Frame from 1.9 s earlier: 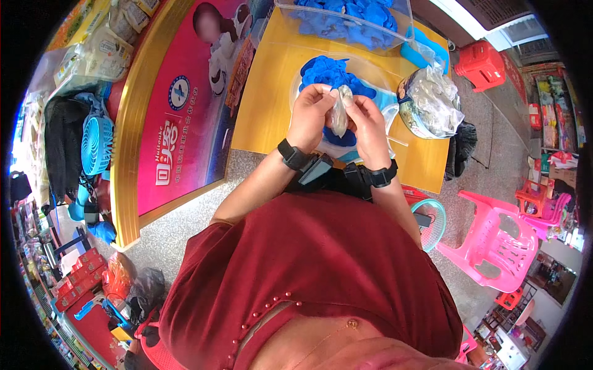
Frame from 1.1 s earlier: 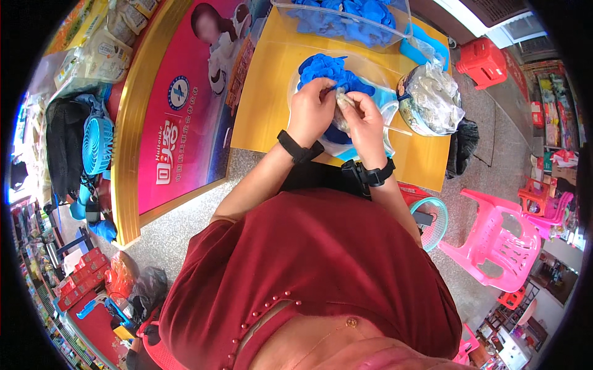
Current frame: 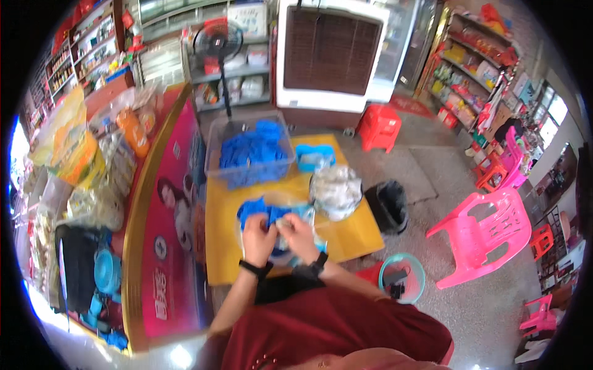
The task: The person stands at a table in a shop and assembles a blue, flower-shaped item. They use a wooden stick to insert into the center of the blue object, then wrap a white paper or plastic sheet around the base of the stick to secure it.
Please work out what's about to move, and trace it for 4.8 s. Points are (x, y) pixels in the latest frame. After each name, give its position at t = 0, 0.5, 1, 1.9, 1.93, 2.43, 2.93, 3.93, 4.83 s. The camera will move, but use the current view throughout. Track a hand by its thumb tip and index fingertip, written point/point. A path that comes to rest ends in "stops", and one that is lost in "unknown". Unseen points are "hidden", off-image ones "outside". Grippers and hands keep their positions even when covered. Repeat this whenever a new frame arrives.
left hand: (272, 225)/(266, 220) (271, 234)/(268, 228) (272, 234)/(270, 231) (275, 230)/(274, 229) (274, 229)/(274, 228) (274, 229)/(275, 227) (276, 228)/(276, 227) (274, 227)/(275, 226) (280, 227)/(281, 228)
right hand: (279, 225)/(281, 225) (279, 236)/(282, 233) (282, 235)/(285, 231) (282, 227)/(283, 222) (281, 227)/(281, 222) (282, 228)/(283, 226) (282, 226)/(285, 219) (282, 231)/(282, 225) (291, 231)/(286, 228)

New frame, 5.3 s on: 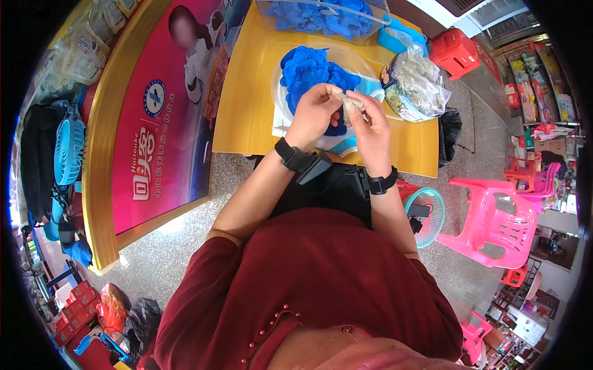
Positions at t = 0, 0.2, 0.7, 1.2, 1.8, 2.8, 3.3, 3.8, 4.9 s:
translucent beige fabric piece: (350, 105) (352, 109) (357, 109) (357, 106) (366, 109) (351, 114) (352, 123) (354, 123) (361, 105)
blue fabric petal: hidden hidden hidden hidden (351, 102) (336, 101) (341, 103) (342, 100) hidden
left hand: (342, 96)/(344, 96) (343, 97)/(344, 95) (348, 99)/(347, 99) (345, 98)/(347, 97) (358, 109)/(359, 95) (349, 88)/(353, 89) (358, 100)/(363, 97) (361, 98)/(364, 89) (346, 89)/(351, 88)
right hand: (348, 108)/(351, 96) (349, 111)/(351, 101) (358, 104)/(357, 96) (352, 111)/(358, 96) (371, 96)/(361, 96) (358, 108)/(353, 107) (350, 104)/(349, 104) (350, 102)/(348, 103) (354, 107)/(358, 93)

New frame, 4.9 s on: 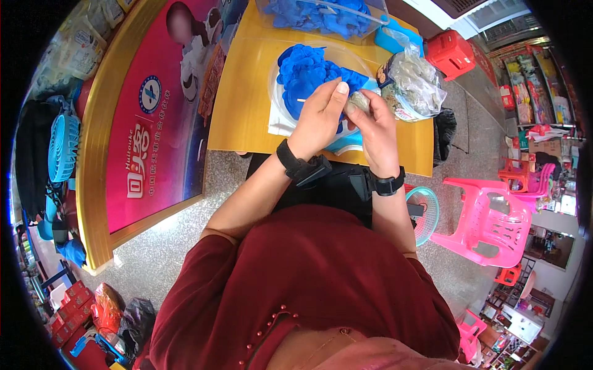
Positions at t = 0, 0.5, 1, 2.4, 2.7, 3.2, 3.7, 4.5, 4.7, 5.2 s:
translucent beige fabric piece: (358, 104) (361, 107) (367, 101) (351, 114) (356, 116) (355, 112) (348, 115) (356, 113) (370, 102) (367, 102)
blue fabric petal: hidden hidden hidden (333, 114) (335, 113) (337, 104) (334, 101) (346, 102) (354, 95) (342, 99)
left hand: (343, 87)/(348, 86) (347, 101)/(346, 83) (350, 101)/(349, 90) (350, 96)/(349, 99) (355, 95)/(354, 96) (350, 95)/(347, 89) (345, 85)/(344, 80) (351, 87)/(358, 85) (367, 112)/(350, 82) (352, 99)/(349, 82)
right hand: (350, 105)/(355, 92) (357, 105)/(358, 101) (361, 105)/(369, 92) (349, 114)/(347, 106) (346, 117)/(346, 111) (354, 111)/(353, 107) (350, 119)/(346, 106) (345, 114)/(348, 99) (363, 98)/(368, 95) (363, 105)/(363, 91)

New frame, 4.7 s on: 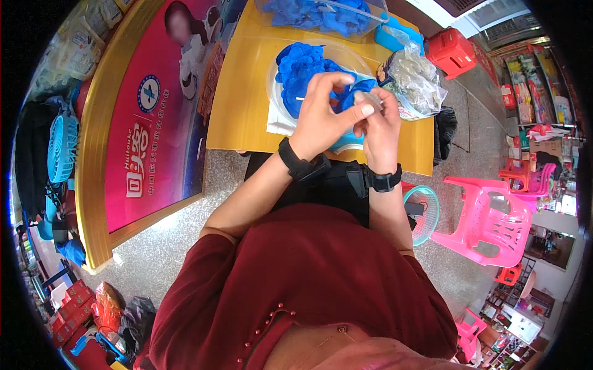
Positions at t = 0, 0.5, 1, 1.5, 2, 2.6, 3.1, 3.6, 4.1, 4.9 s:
translucent beige fabric piece: (370, 101) (366, 101) (367, 106) (363, 94) (364, 96) (356, 102) (342, 93) (359, 102) (352, 104) (351, 101)
blue fabric petal: (353, 93) (340, 98) (343, 101) (340, 97) (360, 113) (359, 127) (362, 101) (358, 83) (351, 86) (346, 98)
left hand: (366, 111)/(349, 80) (351, 97)/(348, 80) (351, 96)/(351, 82) (346, 85)/(343, 66) (358, 110)/(363, 89) (353, 98)/(363, 96) (356, 93)/(355, 83) (350, 95)/(348, 81) (346, 97)/(344, 84) (347, 99)/(345, 89)
right hand: (362, 97)/(367, 93) (362, 103)/(362, 90) (366, 108)/(362, 101) (355, 106)/(355, 98) (376, 100)/(376, 102) (367, 110)/(368, 106) (363, 104)/(370, 97) (365, 102)/(362, 97) (363, 101)/(356, 98) (349, 104)/(354, 97)

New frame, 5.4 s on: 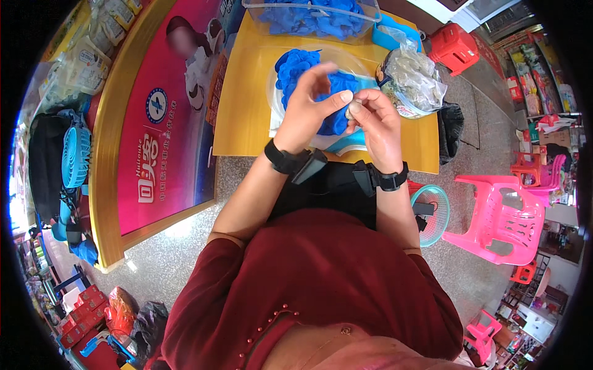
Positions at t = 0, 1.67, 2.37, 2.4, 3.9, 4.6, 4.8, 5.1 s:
translucent beige fabric piece: (353, 110) (354, 114) (347, 103) (349, 103) hidden (364, 96) (359, 98) (348, 103)
blue fabric petal: (339, 109) (351, 99) (348, 94) (347, 94) (341, 90) (352, 97) (349, 102) (337, 108)
left hand: (345, 90)/(336, 70) (354, 106)/(356, 93) (333, 84)/(343, 73) (330, 81)/(340, 71) (344, 91)/(346, 86) (344, 89)/(345, 78) (348, 97)/(349, 89) (339, 89)/(344, 88)
right hand: (355, 105)/(357, 98) (371, 100)/(366, 96) (352, 109)/(355, 101) (353, 109)/(354, 100) (347, 116)/(354, 93) (371, 112)/(372, 101) (365, 111)/(370, 101) (346, 130)/(352, 119)

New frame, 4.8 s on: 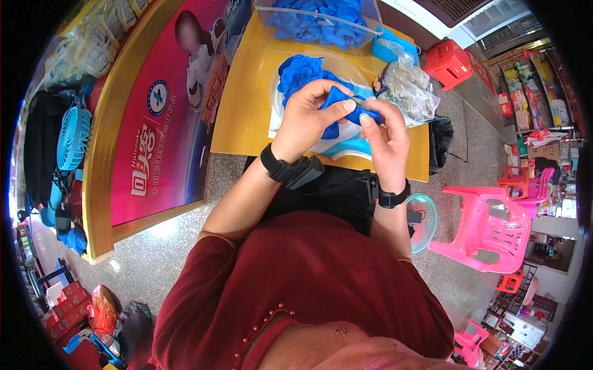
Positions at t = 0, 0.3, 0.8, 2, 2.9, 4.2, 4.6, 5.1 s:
blue fabric petal: (350, 106) (339, 112) (340, 122) (353, 118) (344, 103) hidden hidden hidden
left hand: (349, 102)/(351, 94) (342, 94)/(346, 93) (345, 100)/(349, 97) (345, 89)/(368, 108) (342, 93)/(342, 88) (286, 57)/(289, 58) (285, 55)/(288, 58) (293, 60)/(293, 57)
right hand: (365, 116)/(370, 107) (345, 134)/(351, 124) (344, 136)/(354, 133) (375, 102)/(366, 90) (344, 108)/(346, 106) (311, 92)/(325, 87) (315, 88)/(327, 87) (329, 63)/(334, 56)

